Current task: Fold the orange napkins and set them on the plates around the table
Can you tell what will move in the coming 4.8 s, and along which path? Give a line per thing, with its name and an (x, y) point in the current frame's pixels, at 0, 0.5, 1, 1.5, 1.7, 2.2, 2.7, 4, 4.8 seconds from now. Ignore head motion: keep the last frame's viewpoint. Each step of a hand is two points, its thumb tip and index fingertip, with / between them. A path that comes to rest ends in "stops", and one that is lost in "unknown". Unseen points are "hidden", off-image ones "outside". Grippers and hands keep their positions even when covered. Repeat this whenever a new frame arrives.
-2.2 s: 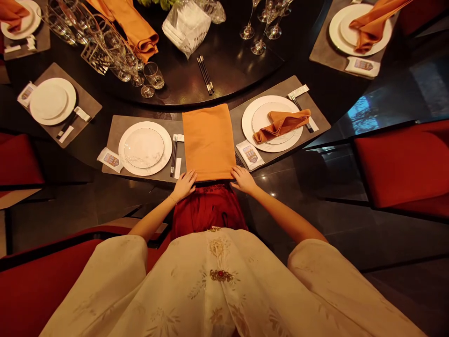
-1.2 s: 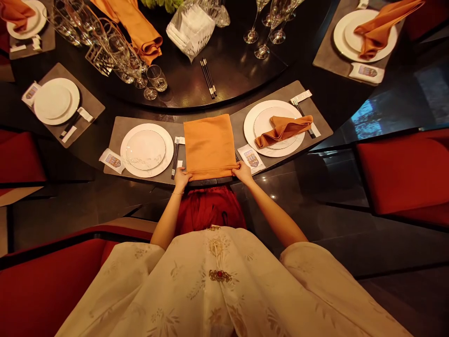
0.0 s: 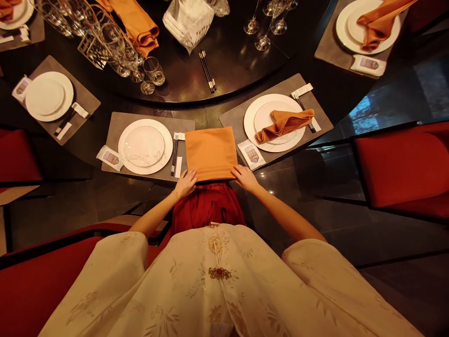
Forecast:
orange cloth napkin: (211, 154) (211, 155) (212, 157) (214, 154) (213, 158) (212, 162) (199, 162) (212, 157) (211, 166)
left hand: (195, 185)/(200, 179) (191, 171)/(189, 166) (194, 173)/(191, 167) (192, 161)/(190, 162) (190, 162)/(187, 164) (213, 182)/(217, 168) unknown
right hand: (236, 179)/(230, 172) (236, 168)/(238, 167) (235, 167)/(237, 162) (239, 157)/(240, 163) (236, 163)/(240, 166) (234, 169)/(241, 163) (190, 166)/(189, 159) (216, 165)/(219, 153) (215, 177)/(214, 175)

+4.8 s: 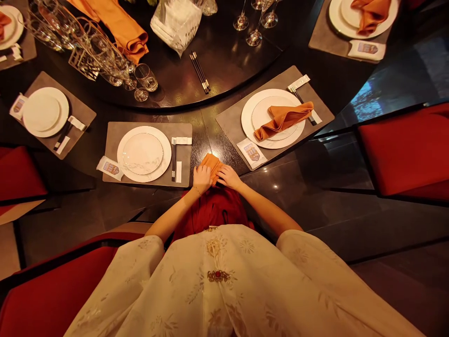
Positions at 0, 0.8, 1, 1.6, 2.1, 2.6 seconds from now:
orange cloth napkin: (211, 168) (212, 163) (213, 163) (188, 168) (155, 166) (157, 163)
left hand: (213, 176)/(210, 172) (207, 178)/(212, 172) (206, 182)/(212, 172) (165, 167)/(146, 158) (140, 161)/(131, 162) (146, 161)/(132, 158)
right hand: (216, 179)/(216, 177) (218, 162)/(221, 161) (213, 159)/(216, 154) (166, 161)/(165, 165) (135, 145)/(131, 145) (143, 146)/(145, 148)

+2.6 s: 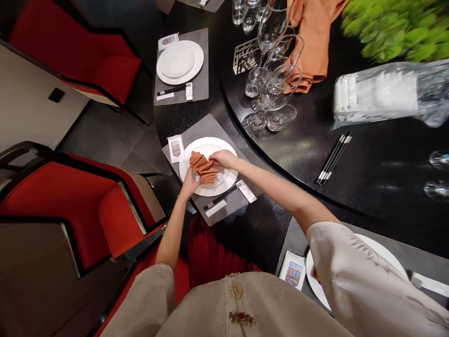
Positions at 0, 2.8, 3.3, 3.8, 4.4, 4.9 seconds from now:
orange cloth napkin: (203, 168) (202, 181) stops
orange cloth napkin: (312, 49) outside outside (431, 287) outside outside

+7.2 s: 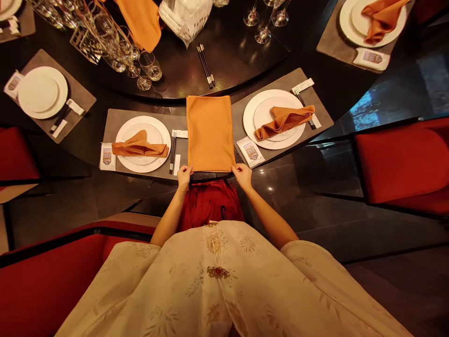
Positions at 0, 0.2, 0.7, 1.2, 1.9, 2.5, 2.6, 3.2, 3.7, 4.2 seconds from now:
orange cloth napkin: (210, 134) (210, 137) (210, 143) (210, 138) (212, 139) (211, 149) (211, 149) (211, 153) (212, 154) (212, 150)
left hand: (192, 166)/(189, 171) (193, 171)/(193, 166) (195, 182)/(200, 179) (193, 164)/(189, 159) (195, 162)/(192, 161) (193, 170)/(199, 165) (195, 174)/(201, 167) (191, 170)/(190, 166) (197, 165)/(192, 164) (193, 163)/(191, 158)
right hand: (233, 166)/(235, 172) (231, 170)/(229, 169) (232, 176)/(228, 173) (231, 162)/(234, 156) unknown

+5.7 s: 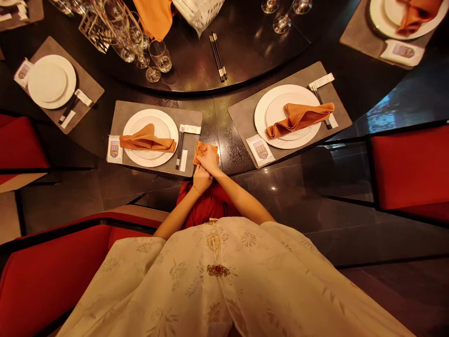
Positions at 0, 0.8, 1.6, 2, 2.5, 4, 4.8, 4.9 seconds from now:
orange cloth napkin: (206, 154) (210, 157) (212, 158) (213, 156) (213, 154) (97, 173) (16, 82) (24, 73)
right hand: (200, 156)/(203, 151) (212, 163)/(213, 159) (219, 169)/(216, 166) (216, 168)/(216, 166) (219, 153)/(219, 158) (80, 160)/(99, 165) (31, 77)/(34, 80) (38, 71)/(41, 74)

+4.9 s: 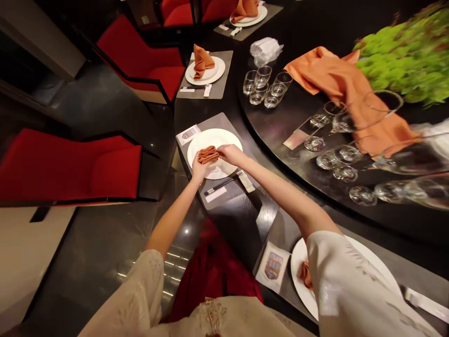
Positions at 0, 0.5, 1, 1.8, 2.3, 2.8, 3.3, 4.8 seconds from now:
large stemmed wine glass: (396, 193) (396, 193) (396, 193) (396, 193) (396, 193) (396, 193) (424, 211) (376, 226)
clear glass tumbler: (410, 201) (410, 201) (410, 201) (410, 201) (410, 201) (410, 201) hidden outside
left hand: (214, 160)/(207, 151) (201, 165)/(194, 153) (197, 162)/(193, 154) (208, 198)/(210, 186) (211, 203)/(213, 186) (294, 240)/(298, 227) (268, 253)/(265, 238) (365, 190)/(360, 176)
right hand: (219, 155)/(216, 156) (218, 148)/(216, 150) (221, 147)/(217, 145) unknown

